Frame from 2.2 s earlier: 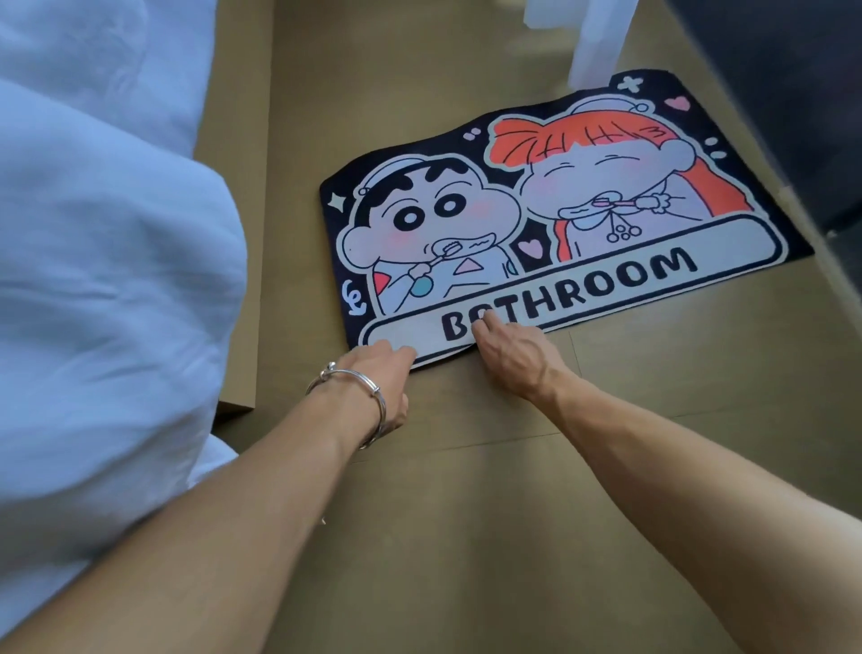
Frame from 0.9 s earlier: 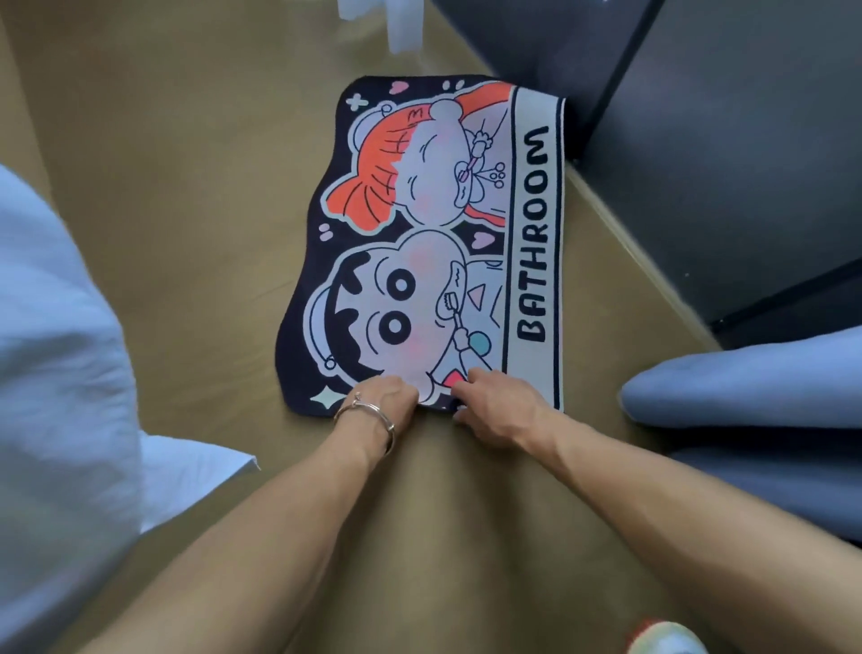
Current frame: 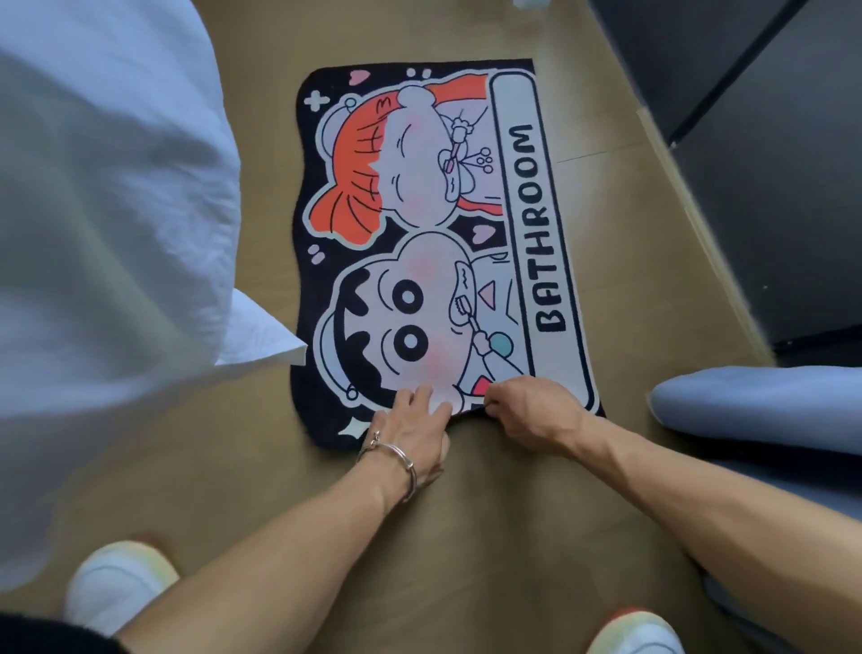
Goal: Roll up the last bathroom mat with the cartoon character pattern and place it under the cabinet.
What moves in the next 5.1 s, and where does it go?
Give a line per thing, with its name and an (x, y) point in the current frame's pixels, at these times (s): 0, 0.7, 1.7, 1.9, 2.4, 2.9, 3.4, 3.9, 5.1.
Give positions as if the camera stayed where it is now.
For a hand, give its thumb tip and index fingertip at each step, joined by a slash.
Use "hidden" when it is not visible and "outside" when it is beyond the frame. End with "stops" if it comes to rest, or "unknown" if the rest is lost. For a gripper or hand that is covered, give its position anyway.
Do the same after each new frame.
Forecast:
left hand: (436, 427)/(439, 404) (426, 421)/(445, 404) (423, 430)/(422, 377) (448, 524)/(452, 486) (431, 472)/(433, 459) (414, 406)/(424, 390) (384, 451)/(407, 432) (408, 387)/(422, 378) (428, 378)/(431, 373)
right hand: (488, 398)/(490, 402) (488, 446)/(474, 428) (472, 454)/(485, 454) (482, 453)/(488, 457) (465, 451)/(467, 432) (456, 426)/(457, 413) (489, 427)/(482, 431) (478, 395)/(467, 394) (483, 400)/(480, 405)

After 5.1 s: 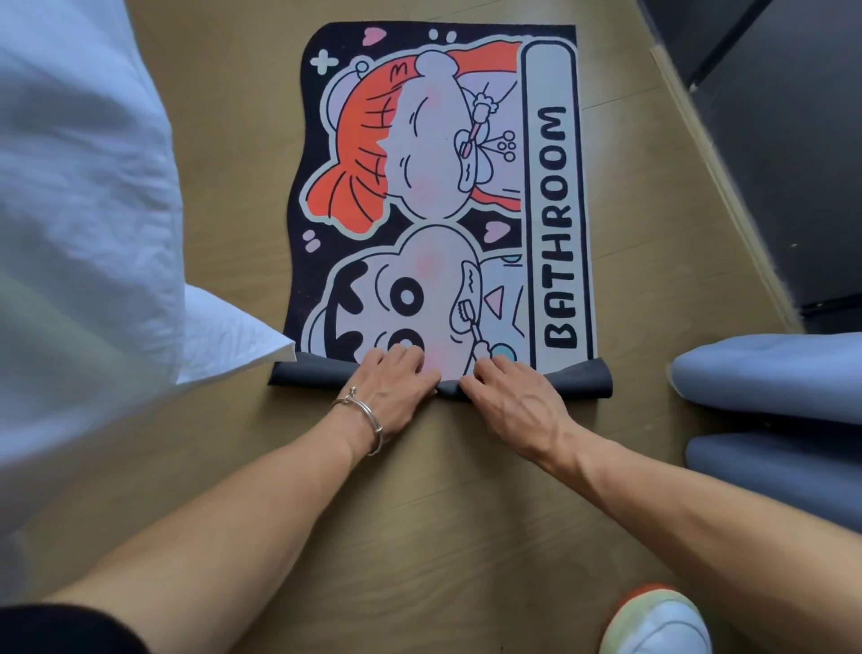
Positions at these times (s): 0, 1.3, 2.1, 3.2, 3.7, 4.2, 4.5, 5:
left hand: (430, 374)/(432, 367) (429, 407)/(418, 360) (437, 396)/(431, 337) (434, 392)/(430, 335) (406, 363)/(430, 319) (435, 360)/(429, 344) (431, 375)/(426, 365) (423, 371)/(413, 377)
right hand: (489, 395)/(486, 400) (490, 377)/(472, 357) (497, 374)/(532, 355) (494, 382)/(477, 335) (475, 362)/(459, 331) (496, 370)/(479, 356) (487, 378)/(481, 367) (474, 412)/(468, 369)

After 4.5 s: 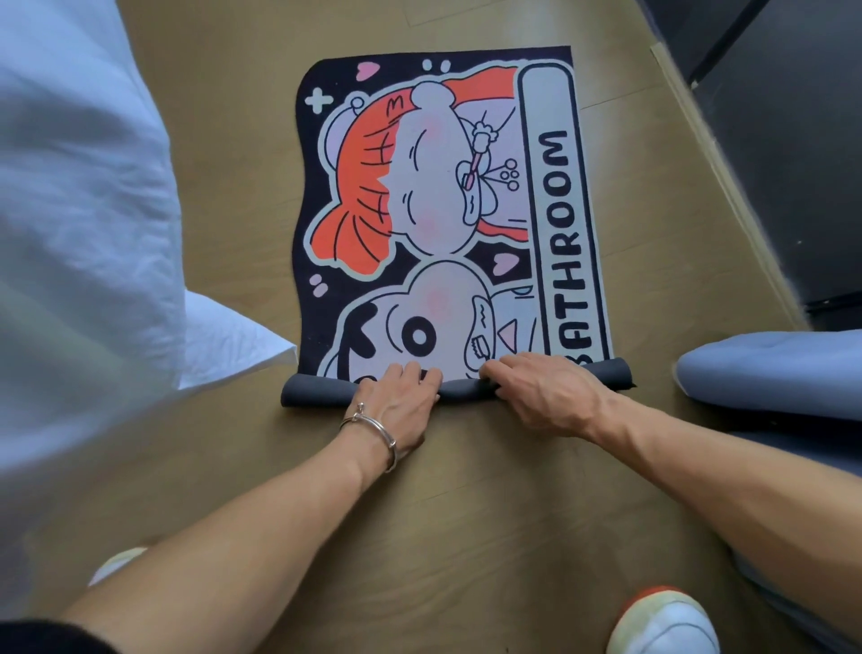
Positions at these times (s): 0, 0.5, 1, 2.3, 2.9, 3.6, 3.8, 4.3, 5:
cartoon bathroom mat: (448, 232) (449, 227) (447, 220) (445, 194) (456, 196) (477, 245) (476, 247) (475, 249) (477, 255)
left hand: (436, 381)/(430, 371) (428, 376)/(418, 382) (444, 383)/(428, 321) (429, 320)/(455, 283) (433, 317)/(458, 273) (469, 366)/(475, 325) (441, 364)/(462, 326) (416, 370)/(408, 345) (435, 379)/(460, 330)
right hand: (492, 383)/(485, 372) (479, 418)/(473, 374) (458, 380)/(465, 328) (456, 332)/(460, 278) (494, 316)/(484, 300) (506, 360)/(502, 344) (506, 364)/(502, 342) (528, 358)/(525, 345) (536, 353)/(532, 346)

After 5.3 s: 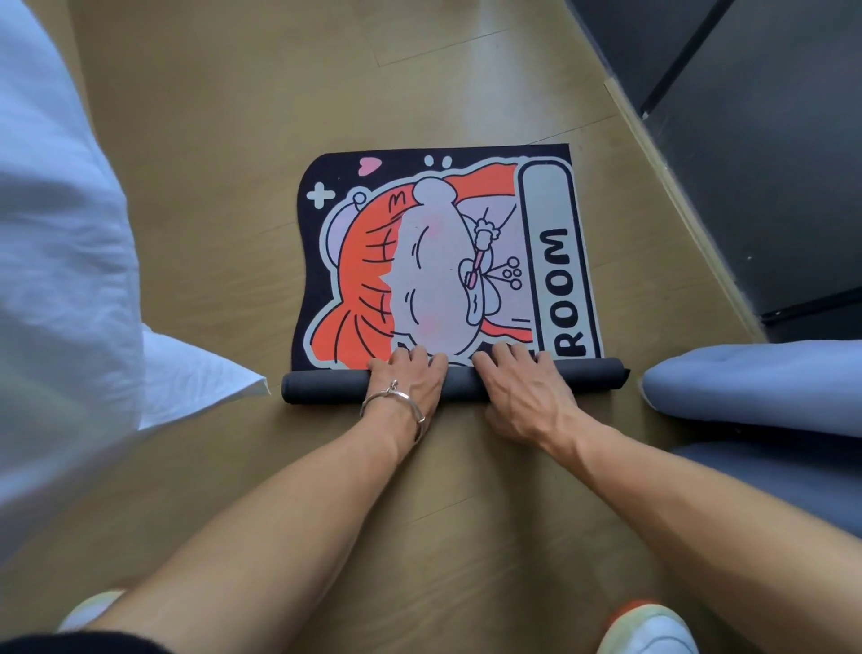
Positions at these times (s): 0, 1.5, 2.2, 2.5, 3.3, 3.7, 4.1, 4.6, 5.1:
cartoon bathroom mat: (446, 276) (446, 290) (450, 325) (451, 319) (455, 283) (455, 276) (453, 300) (444, 338) (439, 342)
left hand: (423, 393)/(431, 356) (430, 402)/(442, 358) (441, 457)/(431, 404) (456, 399)/(444, 342) (454, 344)/(449, 276) (428, 309)/(444, 281) (422, 345)/(438, 316) (413, 381)/(428, 358) (428, 394)/(418, 331)
right hand: (488, 394)/(479, 358) (476, 390)/(467, 365) (480, 450)/(468, 397) (456, 416)/(463, 373) (456, 333)/(469, 288) (480, 334)/(474, 279) (486, 342)/(473, 315) (484, 387)/(465, 329) (440, 370)/(457, 297)

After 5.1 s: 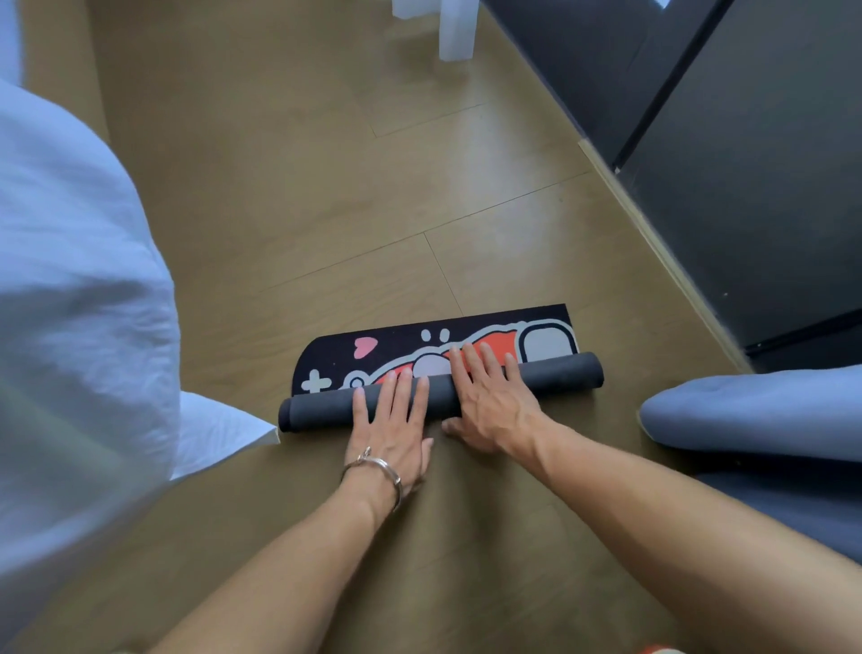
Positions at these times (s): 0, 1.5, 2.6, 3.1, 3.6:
cartoon bathroom mat: (439, 384) (460, 293) (641, 253) (664, 252) (664, 249)
left hand: (430, 435)/(419, 374) (470, 301)/(452, 294) (651, 283)/(650, 274) (663, 313)/(644, 306) (577, 313)/(566, 291)
right hand: (440, 412)/(454, 340) (457, 279)/(461, 291) (642, 297)/(676, 240) (672, 300)/(674, 251) (637, 291)/(657, 256)

